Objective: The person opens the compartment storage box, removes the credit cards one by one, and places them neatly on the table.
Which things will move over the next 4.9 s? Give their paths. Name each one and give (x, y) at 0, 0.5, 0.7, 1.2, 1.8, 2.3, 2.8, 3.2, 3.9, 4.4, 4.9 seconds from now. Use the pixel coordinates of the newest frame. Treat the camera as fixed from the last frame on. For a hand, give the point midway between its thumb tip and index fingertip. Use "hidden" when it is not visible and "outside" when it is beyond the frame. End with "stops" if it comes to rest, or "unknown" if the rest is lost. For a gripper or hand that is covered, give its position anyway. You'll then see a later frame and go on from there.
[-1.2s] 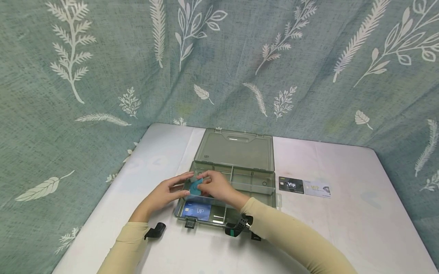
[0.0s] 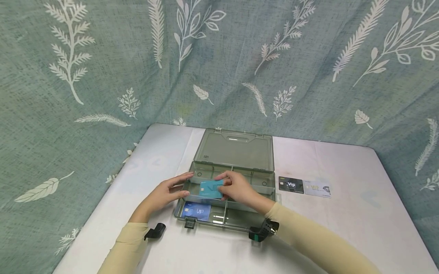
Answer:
teal VIP card: (211, 190) (219, 190) (223, 190) (237, 189) (254, 190) (274, 190) (291, 194) (300, 197) (294, 201) stops
right hand: (208, 184) (218, 184) (222, 184) (235, 184) (252, 185) (272, 185) (289, 187) (298, 192) (289, 198) stops

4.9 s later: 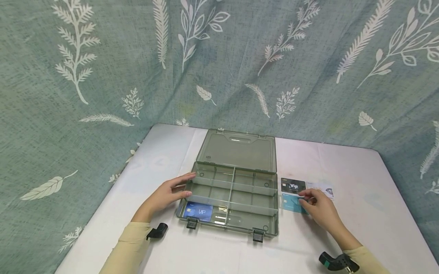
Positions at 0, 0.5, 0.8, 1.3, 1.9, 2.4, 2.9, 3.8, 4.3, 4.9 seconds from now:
right hand: (291, 198) (285, 194) (276, 194) (261, 195) (240, 197) (223, 198) (207, 204) (196, 207) (196, 206) (195, 203)

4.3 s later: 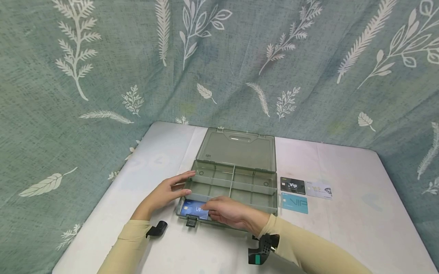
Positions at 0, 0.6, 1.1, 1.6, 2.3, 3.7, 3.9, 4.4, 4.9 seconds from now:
dark blue VIP card: (195, 209) (194, 208) (190, 205) (190, 205) (192, 205) (204, 208) (208, 208) (216, 209) (228, 205)
right hand: (196, 204) (195, 201) (191, 198) (187, 197) (185, 199) (201, 202) (204, 202) (214, 203) (226, 197)

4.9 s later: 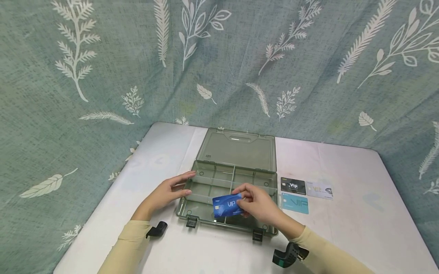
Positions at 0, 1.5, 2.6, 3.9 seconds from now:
dark blue VIP card: (228, 205) (269, 202) (305, 202) (324, 209)
right hand: (226, 198) (268, 195) (305, 195) (321, 203)

